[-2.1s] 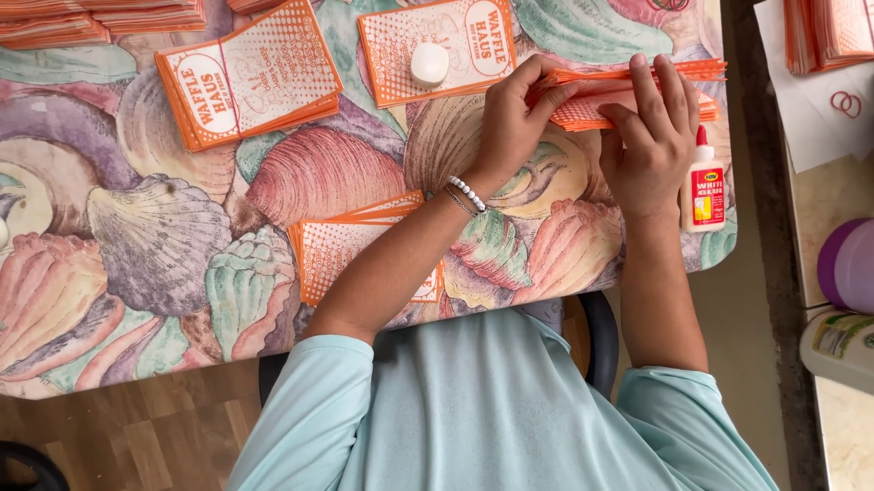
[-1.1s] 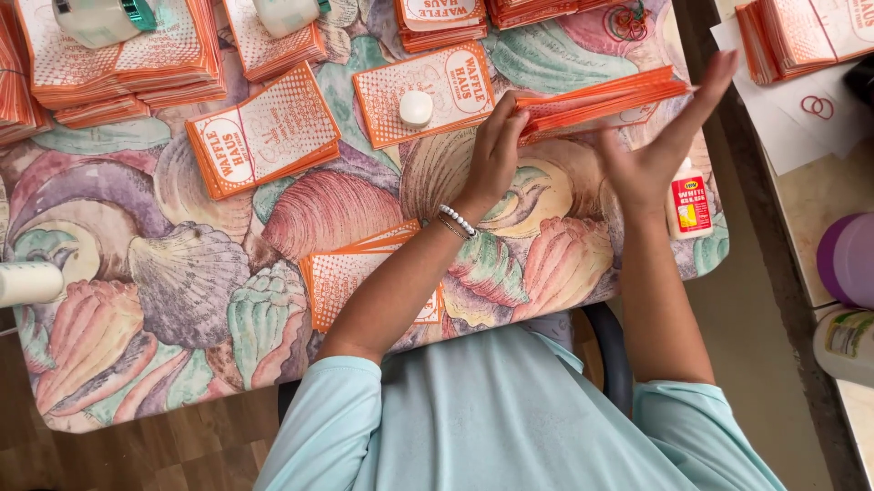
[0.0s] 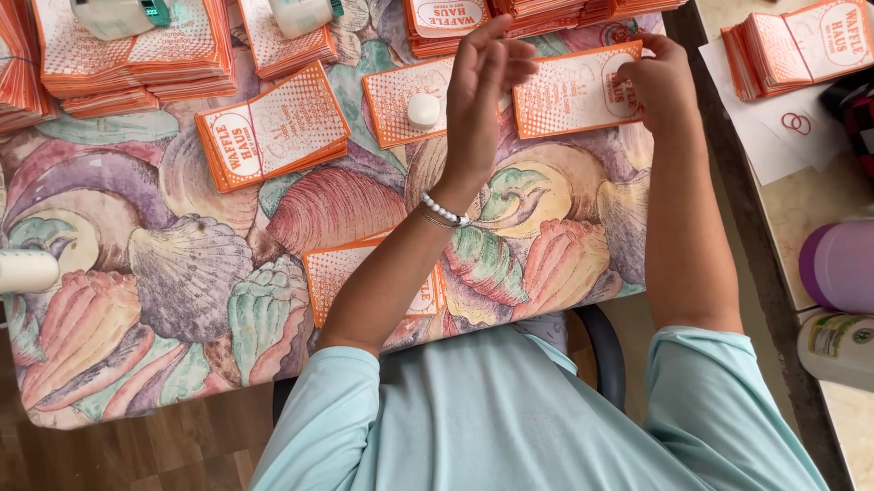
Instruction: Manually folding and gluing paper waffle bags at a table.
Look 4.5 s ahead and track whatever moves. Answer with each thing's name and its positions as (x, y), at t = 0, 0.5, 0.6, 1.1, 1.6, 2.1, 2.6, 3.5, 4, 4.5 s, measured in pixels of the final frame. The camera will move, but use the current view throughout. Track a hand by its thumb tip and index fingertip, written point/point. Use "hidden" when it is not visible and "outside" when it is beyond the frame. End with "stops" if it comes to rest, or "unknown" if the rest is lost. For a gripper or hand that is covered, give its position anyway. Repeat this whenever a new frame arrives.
orange and white paper waffle bag: (348, 277) (348, 277) (348, 277) (348, 277) (348, 277) (374, 292) (390, 275) (339, 289) (341, 277) (337, 279)
orange and white paper waffle bag: hidden hidden hidden hidden hidden hidden hidden (412, 267) (400, 275) (397, 276)
orange and white paper waffle bag: hidden hidden hidden hidden hidden hidden hidden (459, 242) (441, 243) (435, 230)
left hand: (498, 51)/(512, 26) (380, 37)/(453, 30) (364, 41)/(443, 31) (280, 68)/(378, 94) (397, 217)/(379, 179) (365, 331)/(345, 239) (352, 290)/(343, 289) (339, 316)/(281, 288) (361, 305)/(342, 262) (386, 317)/(348, 275)
right hand: (624, 76)/(626, 42) (616, 68)/(613, 33) (618, 68)/(612, 34) (411, 287)/(424, 223) (424, 268)/(425, 214) (395, 281)/(385, 233) (432, 272)/(464, 220) (450, 244)/(465, 237) (453, 240)/(470, 257) (447, 237)/(468, 265)

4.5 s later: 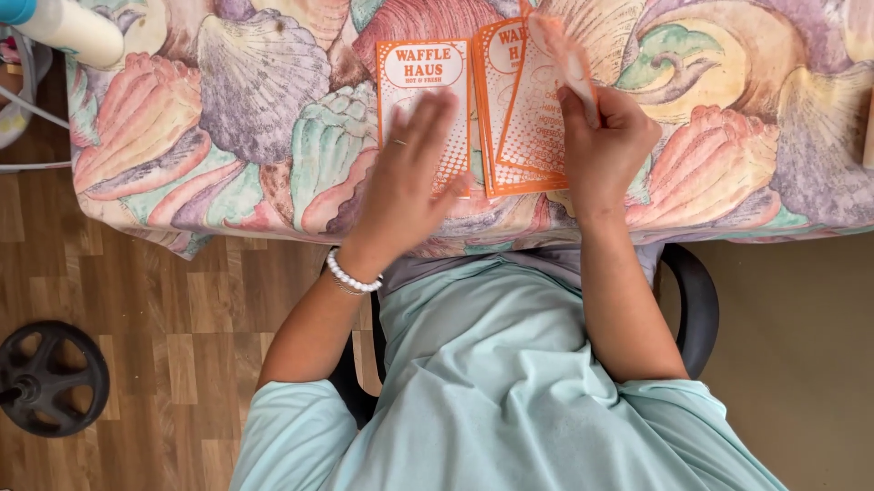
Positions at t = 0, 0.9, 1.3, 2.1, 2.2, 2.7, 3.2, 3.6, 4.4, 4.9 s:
orange and white paper waffle bag: (425, 116) (420, 111) (420, 111) (420, 111) (420, 111) (413, 115) (416, 115) (396, 108) stops
orange and white paper waffle bag: hidden (578, 103) (578, 103) (613, 99) (613, 97) (608, 103) (608, 103) (608, 103) (608, 103) (595, 95)
orange and white paper waffle bag: (560, 75) (677, 78) (674, 79) (777, 73) (777, 73) (770, 77) (768, 78) (769, 82) (770, 86) (763, 83)
left hand: (474, 172)/(446, 100) (494, 194)/(500, 138) (515, 188)/(520, 122) (608, 181)/(631, 125) (609, 182)/(629, 123) (408, 113)/(344, 52) (405, 120)/(350, 52) (356, 110)/(327, 49) (552, 205)/(576, 143) (594, 208)/(619, 167)
right hand: (570, 91)/(591, 128) (671, 79)/(686, 102) (668, 82)/(679, 101) (771, 76)/(784, 101) (773, 74)/(780, 92) (770, 72)/(773, 80) (767, 75)/(772, 83) (768, 75)/(776, 78) (766, 76)/(773, 100) (778, 77)/(793, 113)

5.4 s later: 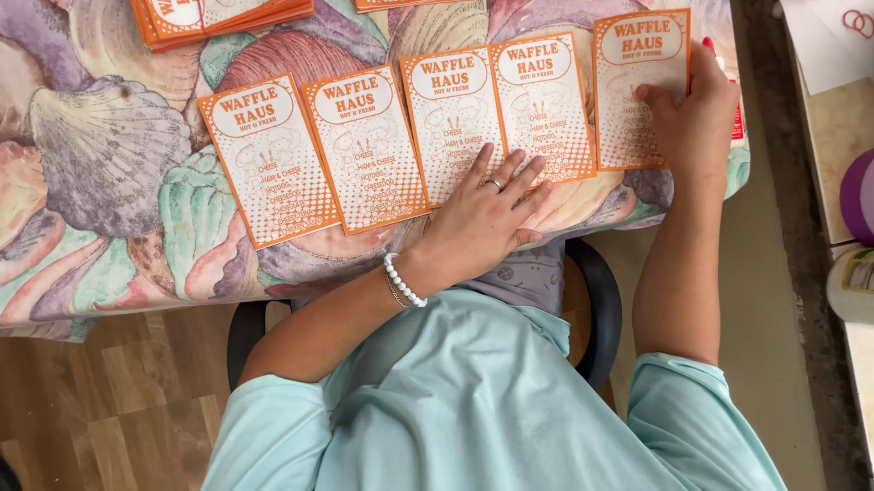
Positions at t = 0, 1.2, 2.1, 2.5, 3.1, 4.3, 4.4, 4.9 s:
orange and white paper waffle bag: (544, 109) (502, 94) stops
orange and white paper waffle bag: (642, 90) (628, 96) (598, 104) (595, 119) stops
white glue bottle with red cap: (735, 116) (735, 116) (735, 116) (722, 102) (824, 143) (585, 158) (587, 158) (612, 158)
left hand: (539, 234)/(551, 185) (579, 241)/(607, 176) (543, 249)/(540, 179) (528, 248)/(529, 181) (513, 253)/(523, 193) (512, 259)/(522, 196) stops
right hand: (647, 94)/(668, 78) (671, 141)/(685, 131) (631, 155)/(629, 141) (709, 139)/(744, 102) outside (568, 160)/(606, 138) (569, 160)/(607, 138) (597, 158)/(637, 137)

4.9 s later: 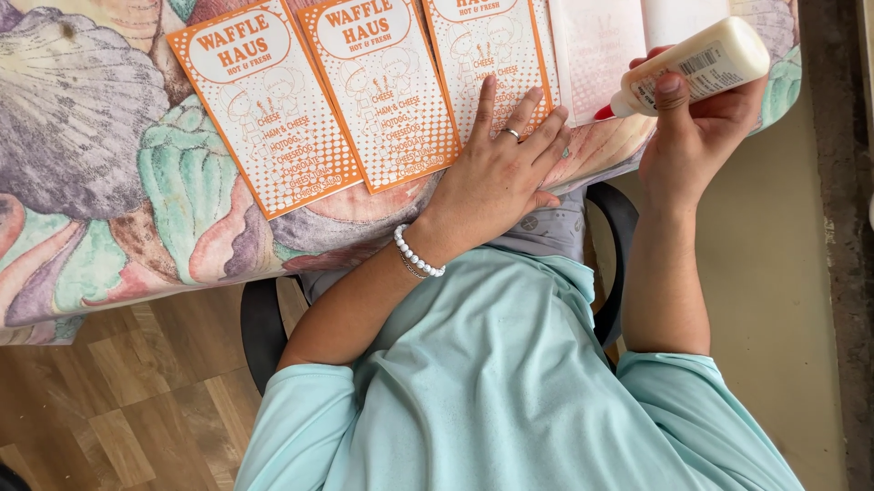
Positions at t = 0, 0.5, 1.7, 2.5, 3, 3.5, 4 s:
white glue bottle with red cap: (692, 70) (696, 72) (761, 59) (836, 51) (838, 53) (652, 45) (637, 4)
right hand: (669, 72)/(717, 42) (670, 74)/(717, 44) (739, 55)/(786, 27) (832, 37)/(873, 22) (848, 48)/outside (635, 52)/(672, 28) (620, 14)/outside

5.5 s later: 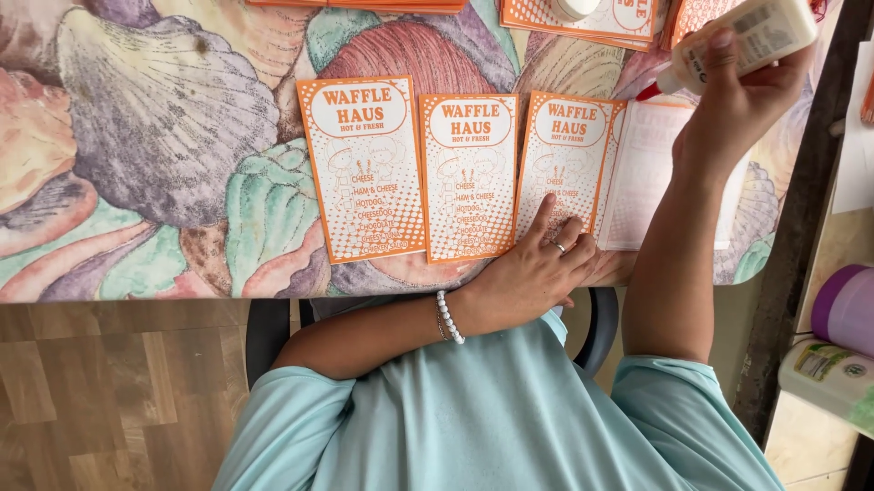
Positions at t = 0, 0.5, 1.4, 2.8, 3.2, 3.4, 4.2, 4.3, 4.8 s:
orange and white paper waffle bag: (662, 175) (662, 175) (713, 181) (647, 324) (615, 298) (609, 305) stops
white glue bottle with red cap: (740, 41) outside (773, 256) (782, 308) stops
left hand: (571, 306)/(605, 246) (655, 268)/(661, 241) (745, 144)/(873, 95) (681, 390)/(701, 354) (649, 339)/(605, 342) (653, 340)/(647, 317) (664, 353)/(660, 344) (657, 350)/(656, 342) (646, 339)/(646, 329)
right hand: (723, 28)/(769, 22) outside (785, 259)/(801, 281) (691, 372)/(788, 340) (694, 358)/(829, 327) (696, 345)/(828, 327) (702, 338)/(837, 321) (699, 339)/(832, 318) (665, 360)/(859, 332)

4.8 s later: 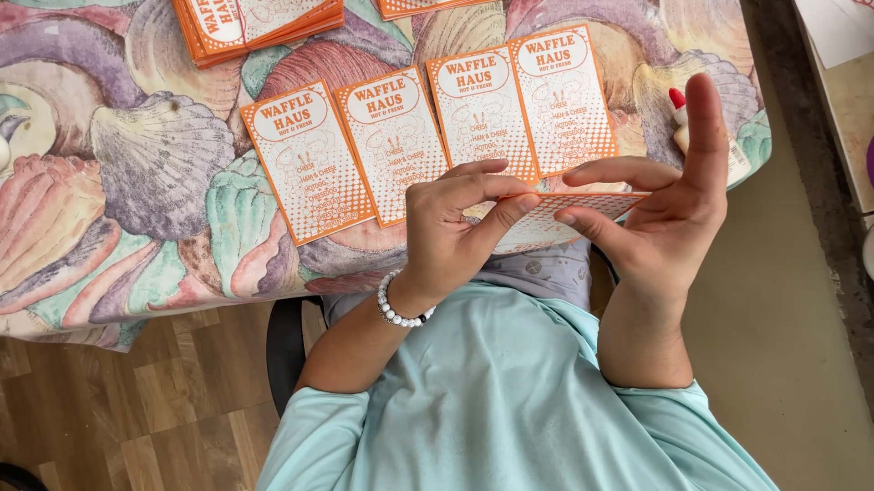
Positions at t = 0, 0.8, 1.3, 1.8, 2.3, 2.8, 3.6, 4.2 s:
orange and white paper waffle bag: (553, 221) (551, 222) (505, 209) (535, 217) (525, 213) (521, 232) (528, 212) (563, 171)
left hand: (529, 197)/(528, 190) (521, 210)/(521, 208) (458, 183)/(453, 182) (500, 196)/(497, 202) (545, 218)/(535, 194) (501, 205)/(493, 210) (469, 185)/(467, 188) (459, 178)/(448, 130)
right hand: (558, 214)/(699, 90) (596, 204)/(732, 109) (768, 168)/(754, 178) (609, 228)/(666, 165) (551, 200)/(610, 153) (559, 199)/(627, 140) (820, 173)/(795, 155) (607, 158)/(687, 104)

